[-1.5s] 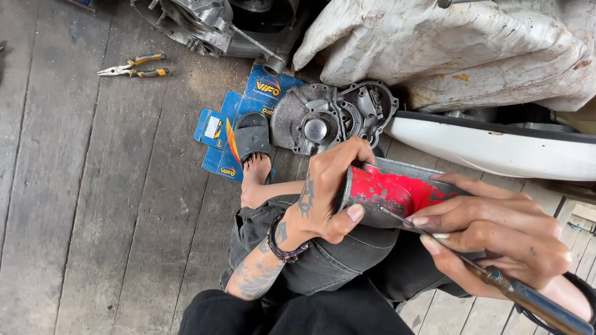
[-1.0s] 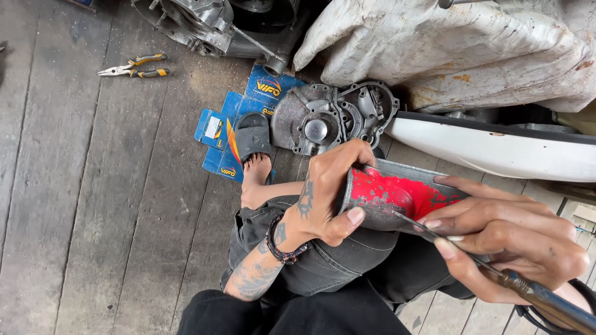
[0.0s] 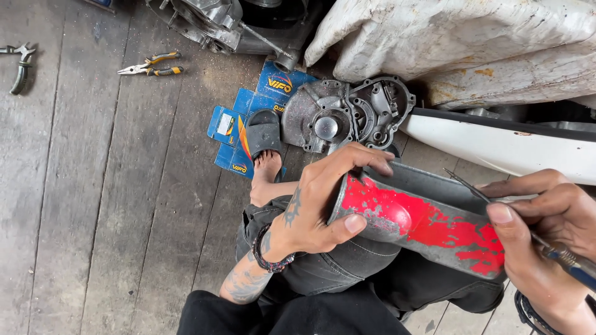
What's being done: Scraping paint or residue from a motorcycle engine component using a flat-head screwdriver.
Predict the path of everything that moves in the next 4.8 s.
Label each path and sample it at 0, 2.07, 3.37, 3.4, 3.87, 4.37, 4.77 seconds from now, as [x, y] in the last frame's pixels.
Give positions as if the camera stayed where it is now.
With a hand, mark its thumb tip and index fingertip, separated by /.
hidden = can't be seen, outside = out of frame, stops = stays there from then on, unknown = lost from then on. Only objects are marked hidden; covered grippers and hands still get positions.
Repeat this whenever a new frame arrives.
gray metal housing with chipped red paint: [419, 219] [417, 211] hidden hidden [542, 166] [516, 200] [526, 275]
flat-head screwdriver with blue handle: [540, 244] [549, 241] hidden hidden outside outside outside
left hand: [362, 214]/[382, 172] [299, 196]/[291, 166] [421, 203]/[433, 180] [418, 195]/[435, 171] [409, 99]/[410, 31] [172, 56]/[173, 43] [476, 313]/[484, 163]
right hand: [497, 207]/[519, 214] [494, 195]/[515, 212] unknown

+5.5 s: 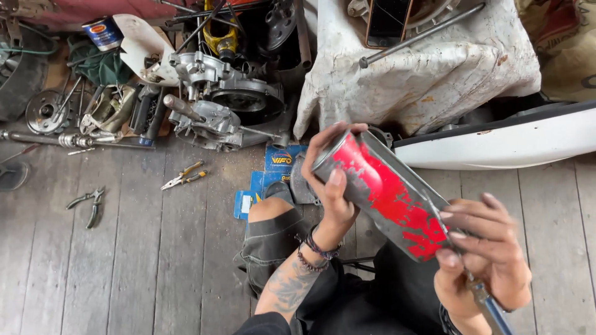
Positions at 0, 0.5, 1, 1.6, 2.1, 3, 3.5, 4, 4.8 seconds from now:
gray metal housing with chipped red paint: [386, 194] [344, 161] [343, 159] [349, 160] [352, 156] [359, 154] stops
flat-head screwdriver with blue handle: [470, 277] [417, 232] [410, 229] [402, 234] [399, 235] [408, 228] [410, 222] [412, 220] [413, 225]
left hand: [342, 168]/[344, 125] [303, 155]/[324, 128] [308, 146]/[333, 126] [315, 153]/[335, 122] [317, 157]/[342, 129] [326, 153]/[348, 126] [327, 152]/[348, 125] [331, 148]/[351, 124] [332, 155]/[351, 126]
right hand: [454, 249]/[462, 244] [393, 223]/[386, 210] [381, 208]/[391, 206] [374, 214]/[382, 210] [377, 215]/[385, 214] [380, 194]/[395, 215] [381, 192]/[399, 214] [382, 189]/[401, 213] [389, 199]/[403, 214]

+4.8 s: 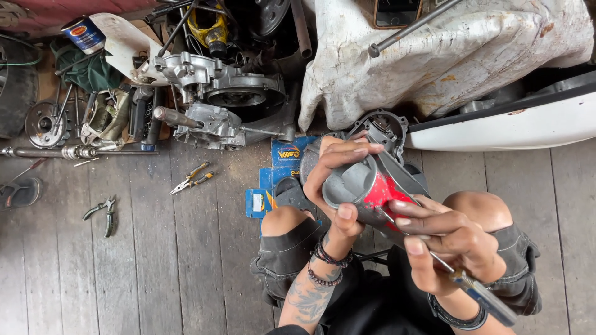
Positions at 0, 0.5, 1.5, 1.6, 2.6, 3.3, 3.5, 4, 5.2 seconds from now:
gray metal housing with chipped red paint: [380, 189] [376, 192] [389, 189] [387, 189] [378, 196] [374, 187] [380, 183] [385, 195] [392, 188]
flat-head screwdriver with blue handle: [449, 269] [450, 278] [458, 276] [460, 276] [476, 278] [464, 260] [459, 251] [466, 259] [450, 247]
left hand: [348, 208]/[368, 156] [321, 210]/[346, 157] [332, 215]/[360, 163] [333, 214]/[360, 163] [305, 193]/[341, 148] [335, 164]/[356, 133] [339, 153]/[364, 128] [327, 158]/[363, 129] [334, 154]/[363, 127]
right hand: [419, 237]/[435, 251] [418, 244]/[429, 251] [416, 242]/[436, 260] [418, 242]/[437, 262] [432, 246]/[456, 252] [426, 219]/[444, 244] [422, 208]/[440, 234] [432, 209]/[436, 229] [415, 196]/[420, 211]

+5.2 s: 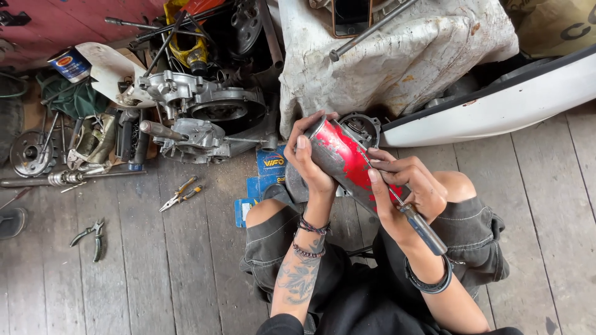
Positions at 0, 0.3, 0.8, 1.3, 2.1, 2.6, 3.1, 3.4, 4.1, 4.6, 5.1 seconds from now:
gray metal housing with chipped red paint: [352, 163] [344, 167] [339, 161] [338, 162] [335, 163] [345, 166] [356, 185] [381, 225] [417, 265] [417, 272] [416, 280]
flat-head screwdriver with blue handle: [403, 206] [406, 212] [400, 209] [400, 208] [399, 209] [406, 200] [418, 185] [383, 196] [531, 332] [468, 317] [479, 320]
left hand: [299, 138]/[324, 115] [291, 138]/[320, 114] [293, 135]/[321, 112] [304, 135]/[329, 114] [298, 135]/[324, 115] [307, 129]/[330, 110] [371, 188]/[349, 133] [392, 237]/[369, 172] [377, 215]/[396, 194] [401, 241]/[399, 242] [409, 264]/[400, 269]
right hand: [370, 166]/[377, 179] [368, 173]/[379, 191] [364, 172]/[374, 190] [366, 171]/[377, 191] [366, 171]/[374, 190] [372, 162]/[377, 176] [409, 187]/[398, 185] [382, 204]/[385, 194] [500, 292]/[482, 279] [471, 287]/[442, 288] [478, 287]/[446, 285]

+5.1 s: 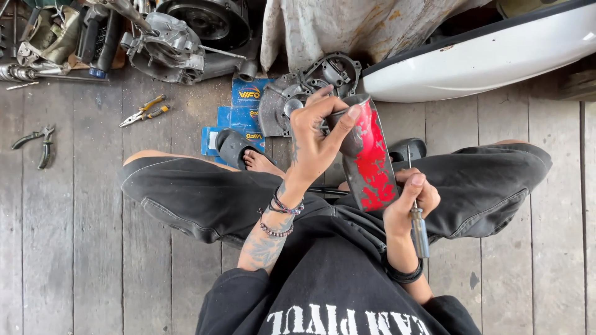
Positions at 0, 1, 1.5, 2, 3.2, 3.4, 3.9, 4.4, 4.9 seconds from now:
gray metal housing with chipped red paint: [365, 154] [363, 168] [356, 174] [360, 177] [355, 170] [356, 170] [352, 173] [345, 170] [334, 174]
flat-head screwdriver with blue handle: [414, 207] [417, 246] [421, 253] [423, 261] [412, 241] [403, 247] [390, 252] [401, 230] [392, 252]
left hand: [359, 108]/[351, 125] [324, 165]/[353, 119] [320, 187]/[354, 130] [323, 197]/[357, 135] [330, 195]/[348, 126] [325, 180]/[347, 127] [329, 183]/[347, 131] [325, 195]/[337, 124] [297, 197]/[316, 129]
right hand: [420, 174]/[392, 179] [386, 199]/[391, 194] [387, 213]/[402, 222] [387, 217]/[402, 231] [378, 205]/[385, 210] [377, 209]/[389, 220] [369, 216]/[381, 222] [378, 195]/[385, 196] [364, 213]/[378, 227]

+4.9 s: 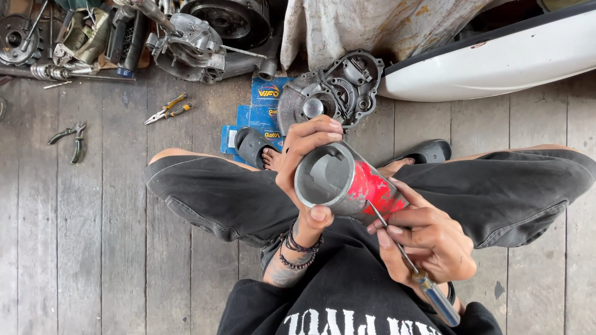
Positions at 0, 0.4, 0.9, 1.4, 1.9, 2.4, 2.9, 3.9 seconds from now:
gray metal housing with chipped red paint: [354, 186] [353, 182] [351, 175] [352, 183] [346, 169] [349, 183] stops
flat-head screwdriver with blue handle: [413, 268] [398, 271] [401, 257] [393, 276] [394, 245] [398, 273] [390, 255] [389, 269]
left hand: [317, 212]/[337, 140] [313, 200]/[336, 138] [309, 193]/[337, 131] [309, 206]/[337, 142] [317, 199]/[331, 132] [303, 209]/[334, 143] [311, 209]/[333, 142] [296, 201]/[332, 142]
right hand: [383, 226]/[398, 240] [378, 224]/[390, 240] [374, 215]/[383, 225] [374, 233]/[387, 248] [371, 198]/[379, 214] [374, 229]/[388, 244] [373, 215]/[386, 233] [367, 229]/[380, 242]

